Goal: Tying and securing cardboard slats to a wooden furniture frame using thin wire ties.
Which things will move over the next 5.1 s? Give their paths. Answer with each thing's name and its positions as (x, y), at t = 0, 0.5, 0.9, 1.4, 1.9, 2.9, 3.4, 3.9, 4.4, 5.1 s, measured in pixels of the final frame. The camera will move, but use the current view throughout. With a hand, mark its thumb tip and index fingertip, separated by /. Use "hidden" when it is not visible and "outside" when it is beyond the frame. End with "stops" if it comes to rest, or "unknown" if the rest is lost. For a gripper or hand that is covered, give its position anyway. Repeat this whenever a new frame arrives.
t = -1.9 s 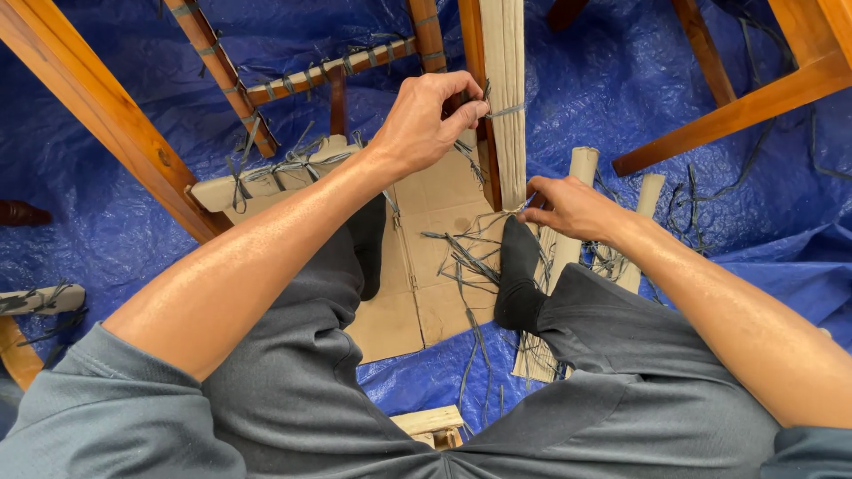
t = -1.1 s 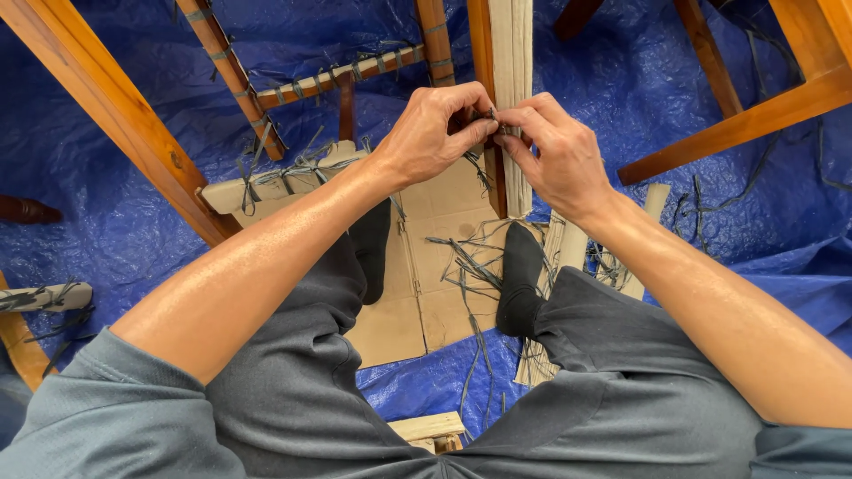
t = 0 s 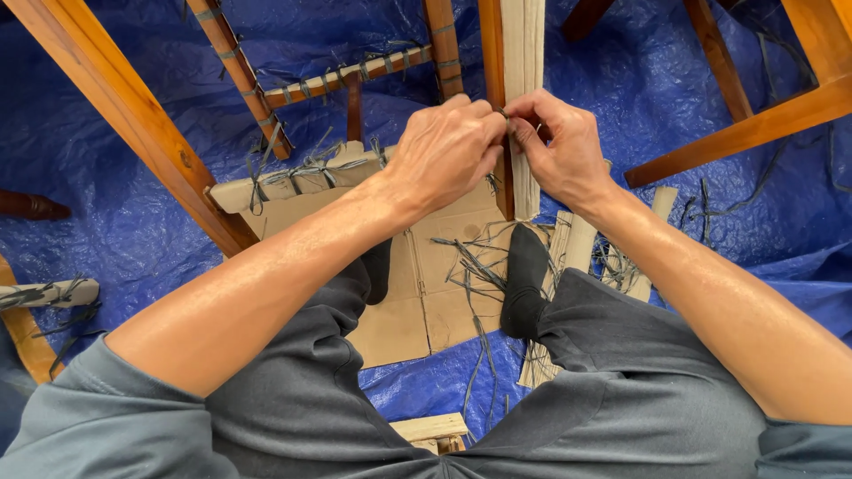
left hand: (494, 142)/(488, 138) (505, 117)/(501, 112) (492, 126)/(486, 125) (488, 131)/(483, 131) (504, 128)/(494, 117) (497, 122)/(490, 122) (476, 95)/(470, 91) (499, 138)/(487, 141) (492, 136)/(487, 140) (486, 140)/(479, 142)

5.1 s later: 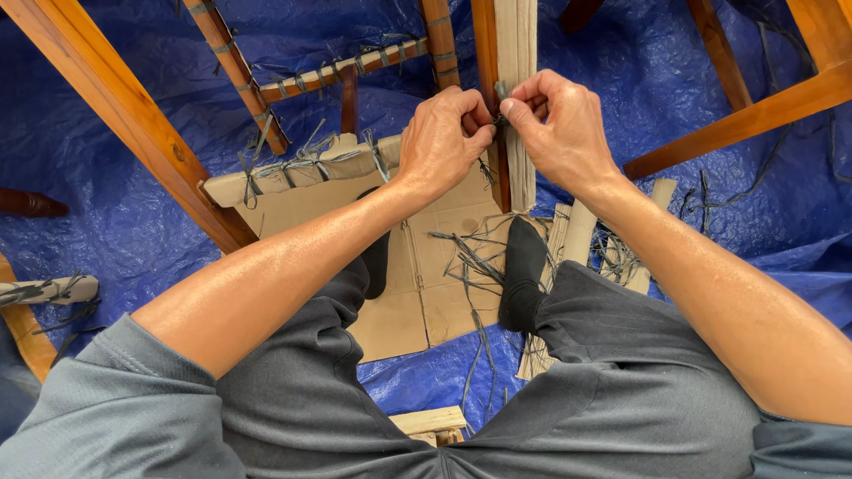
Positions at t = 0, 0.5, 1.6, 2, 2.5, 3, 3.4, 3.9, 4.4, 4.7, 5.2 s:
grey plastic tie strip: (499, 113) (509, 111) (514, 129) stops
grey plastic tie strip: hidden hidden hidden (610, 320) (688, 58) (602, 59) (538, 60) (586, 56) (511, 91) (527, 98) (521, 106)
left hand: (484, 132)/(477, 135) (488, 132)/(482, 116) (423, 66)/(428, 46) (451, 68)/(450, 41) (448, 84)/(444, 71) (468, 91)/(487, 63) (465, 70)/(472, 75) (456, 81)/(452, 85) (501, 121)/(488, 132) (525, 68)/(516, 99) (498, 84)/(489, 129)
right hand: (509, 105)/(512, 108) (556, 72)/(563, 65) (623, 308)/(621, 314) (627, 316)/(623, 312) (687, 114)/(680, 103) (517, 56)/(509, 39) (552, 47)/(548, 50) (571, 90)/(561, 85) (520, 93)/(516, 88) (512, 102)/(516, 117) (519, 98)/(518, 97)

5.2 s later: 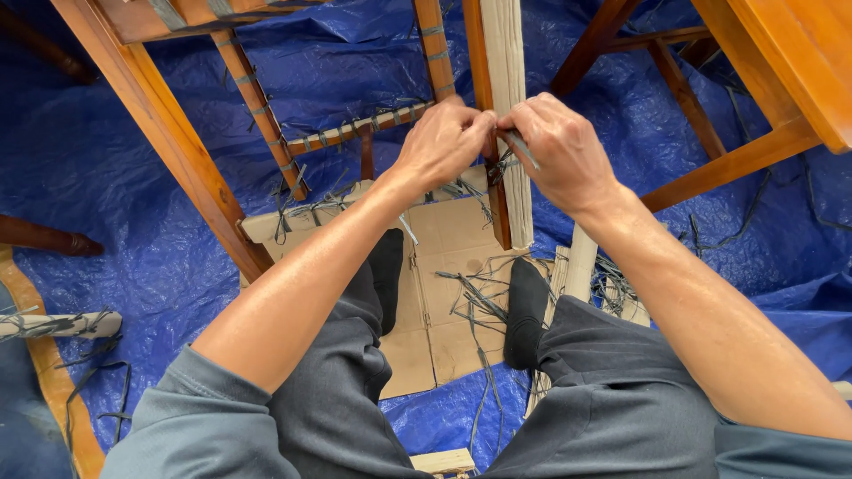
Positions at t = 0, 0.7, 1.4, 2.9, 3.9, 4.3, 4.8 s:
grey plastic tie strip: (506, 134) (504, 126) (489, 126) (497, 131) (501, 114) (499, 115) (512, 117)
left hand: (486, 116)/(479, 154) (452, 100)/(468, 105) (464, 113)/(474, 132) (488, 124)/(490, 120) (491, 109)/(490, 106) (468, 109)/(467, 107) (456, 109)/(461, 99)
right hand: (504, 128)/(504, 127) (526, 142)/(529, 143) (494, 108)/(505, 110) (510, 128)/(503, 121) (511, 111)/(511, 109) (520, 121)/(524, 122) (552, 114)/(559, 111)

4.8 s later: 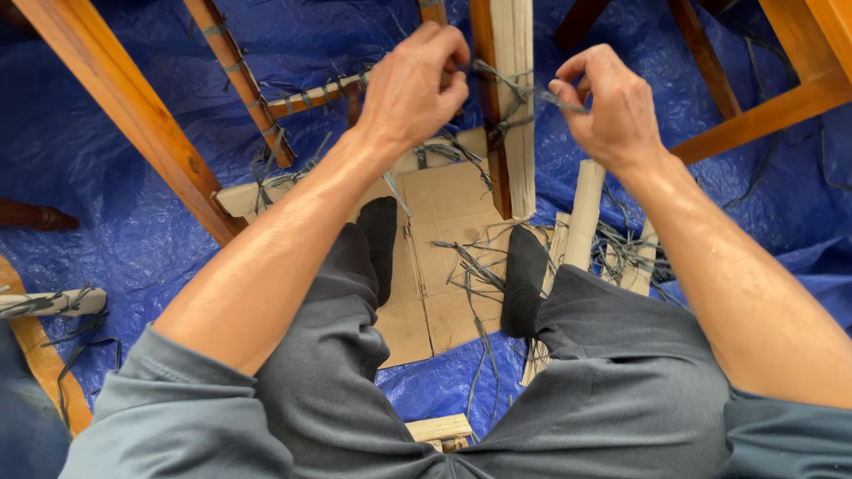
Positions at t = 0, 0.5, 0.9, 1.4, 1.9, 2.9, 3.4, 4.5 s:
grey plastic tie strip: (515, 87) (513, 112) stops
grey plastic tie strip: hidden hidden hidden (634, 302) (720, 234) (545, 163) (539, 168) (548, 174)
left hand: (452, 77)/(458, 65) (388, 72)/(390, 47) (288, 83)/(295, 85) (394, 100)/(401, 76) (394, 100)/(400, 79) (469, 214)/(464, 206) (484, 201)/(483, 215) (497, 183)/(485, 190)
right hand: (559, 82)/(567, 78) (653, 261)/(651, 264) (618, 340)/(616, 338) (629, 303)/(625, 307) (738, 251)/(733, 253) (533, 167)/(525, 171) (548, 170)/(543, 173) (575, 176)/(578, 182)

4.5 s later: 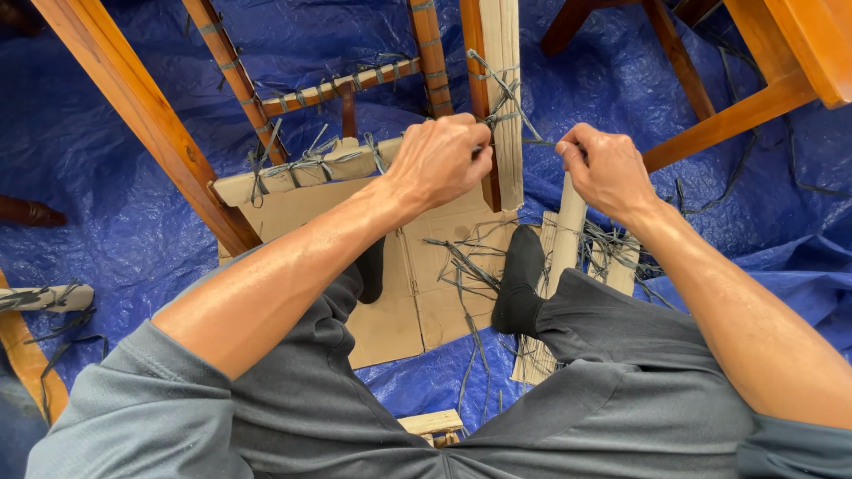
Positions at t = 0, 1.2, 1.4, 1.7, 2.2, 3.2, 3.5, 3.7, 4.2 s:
grey plastic tie strip: (535, 142) (509, 151) (528, 154) (528, 148) (492, 144) (483, 168) (484, 162) (497, 155) (500, 158)
left hand: (486, 148)/(474, 157) (466, 151)/(475, 136) (468, 133)/(479, 135) (466, 135)/(473, 141) (453, 160)/(451, 162) (495, 120)/(505, 124) (475, 158)/(472, 156) (481, 144)/(472, 167) (488, 141)/(477, 174)
right hand: (562, 147)/(565, 153) (538, 148)/(533, 145) (541, 149)/(540, 148) (544, 144)/(542, 143) (514, 149)/(517, 145) (490, 164)/(488, 168) (507, 168)/(492, 154) (502, 143)/(506, 151) (498, 146)/(506, 152)

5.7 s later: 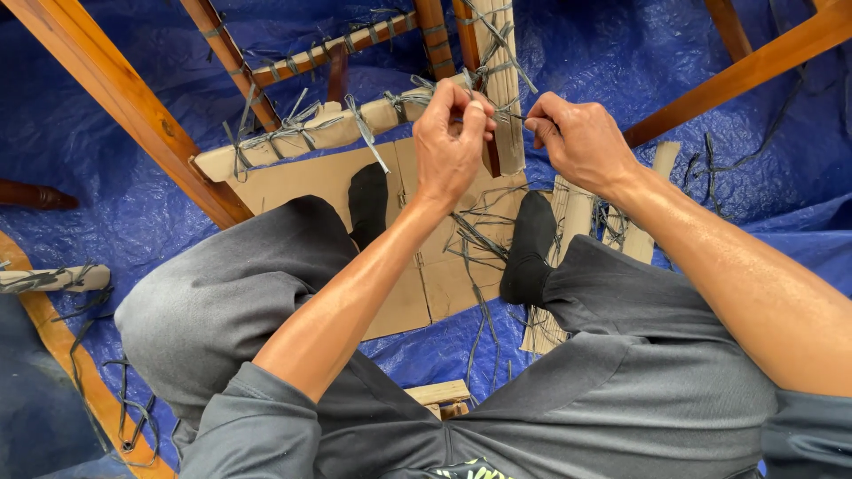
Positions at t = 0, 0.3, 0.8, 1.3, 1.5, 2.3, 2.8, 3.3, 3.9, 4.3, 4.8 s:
grey plastic tie strip: (507, 113) (500, 110) (496, 106) (496, 125) (493, 143) (499, 122) (492, 134) (496, 127) (487, 141) (478, 156) (487, 155)
left hand: (479, 108)/(472, 115) (471, 107)/(464, 117) (467, 112)/(464, 69) (490, 130)/(482, 109) (493, 127)/(492, 120) (468, 141)/(468, 131) (465, 135)/(467, 131) (472, 142)/(475, 136) (494, 157)/(497, 152) (440, 143)/(435, 154) (451, 158)/(462, 141)
right hand: (530, 122)/(532, 128) (539, 118)/(546, 120) (540, 121)/(542, 125) (514, 139)/(515, 139) (495, 154)/(492, 150) (541, 112)/(538, 106) (532, 131)/(534, 130) (520, 118)/(524, 123) (490, 143)/(483, 139) (490, 150)/(501, 162) (494, 152)/(501, 161)

